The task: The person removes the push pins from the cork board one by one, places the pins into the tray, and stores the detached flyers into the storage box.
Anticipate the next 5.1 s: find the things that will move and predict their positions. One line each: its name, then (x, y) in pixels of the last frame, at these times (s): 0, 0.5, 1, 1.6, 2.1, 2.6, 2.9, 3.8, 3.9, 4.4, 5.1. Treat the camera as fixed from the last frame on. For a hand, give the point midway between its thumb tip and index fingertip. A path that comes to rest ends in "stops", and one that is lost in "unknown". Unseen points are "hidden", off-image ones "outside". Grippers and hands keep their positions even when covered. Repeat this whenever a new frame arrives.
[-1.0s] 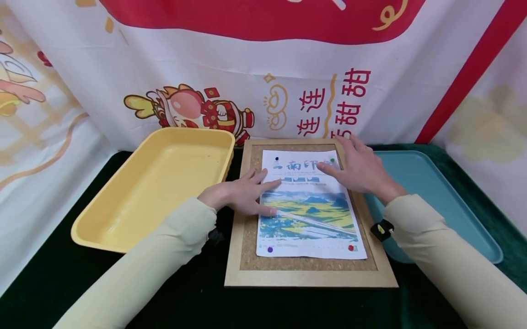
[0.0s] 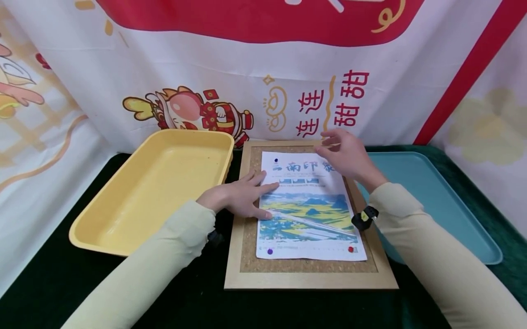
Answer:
right hand: (313, 141) (298, 144) (286, 151) (276, 158) (276, 158) (275, 160) (275, 161) (272, 161) (271, 161) (272, 162) (276, 161)

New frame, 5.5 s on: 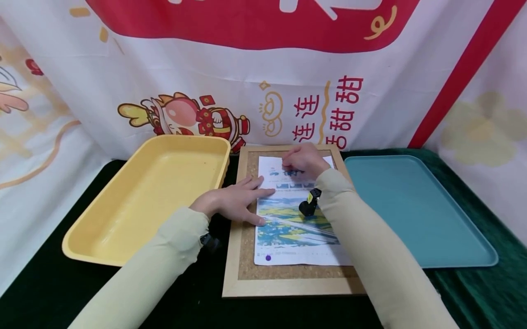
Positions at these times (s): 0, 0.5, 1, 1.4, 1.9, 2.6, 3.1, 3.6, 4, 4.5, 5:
blue push pin: hidden hidden (304, 154) (313, 155) (325, 154) (341, 151) (352, 153) hidden hidden hidden hidden
right hand: (278, 162) (288, 158) (299, 154) (308, 153) (321, 153) (337, 149) (348, 151) (353, 159) (354, 163) stops

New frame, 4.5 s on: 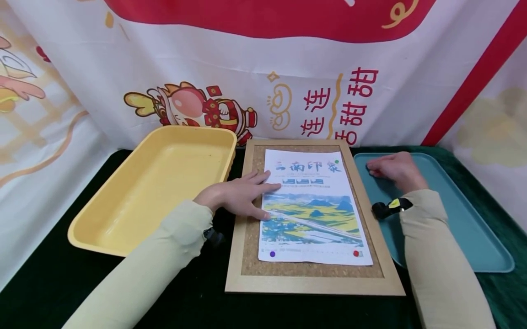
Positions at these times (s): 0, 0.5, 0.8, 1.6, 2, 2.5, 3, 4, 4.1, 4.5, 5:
right hand: (364, 163) (366, 162) (366, 162) (368, 161) (366, 158) (357, 147) (342, 148) (334, 159) stops

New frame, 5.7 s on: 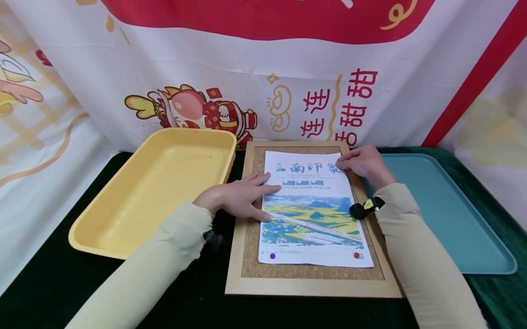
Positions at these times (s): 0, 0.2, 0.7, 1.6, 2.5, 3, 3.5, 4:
green push pin: hidden hidden hidden hidden (339, 157) (345, 155) (352, 153) (356, 153)
right hand: (333, 163) (333, 163) (333, 164) (335, 158) (335, 156) (340, 153) (346, 151) (351, 151)

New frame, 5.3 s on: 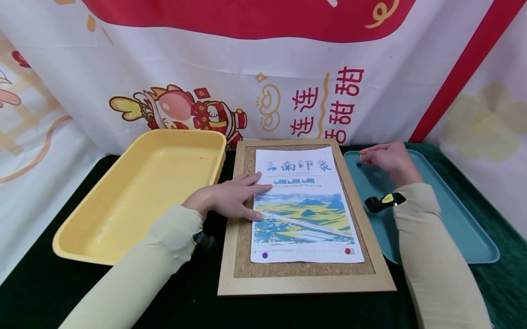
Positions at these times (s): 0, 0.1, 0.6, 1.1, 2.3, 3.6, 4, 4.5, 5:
green push pin: (361, 154) (363, 155) (366, 161) (366, 162) stops
right hand: (358, 153) (359, 153) (364, 157) (365, 156) (364, 160) (363, 156) (344, 146) (313, 149) (288, 163)

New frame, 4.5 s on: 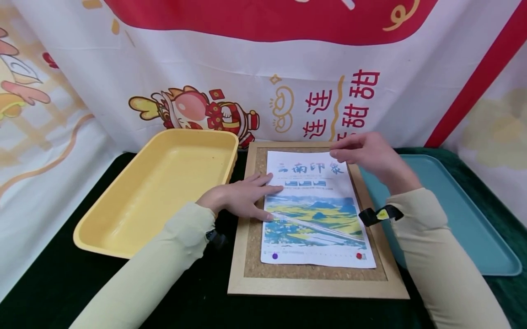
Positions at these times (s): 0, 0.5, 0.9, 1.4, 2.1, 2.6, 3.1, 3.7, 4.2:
right hand: (325, 152) (300, 165) (288, 176) (277, 202) (271, 242) (270, 254) (271, 258) (271, 257) (273, 254)

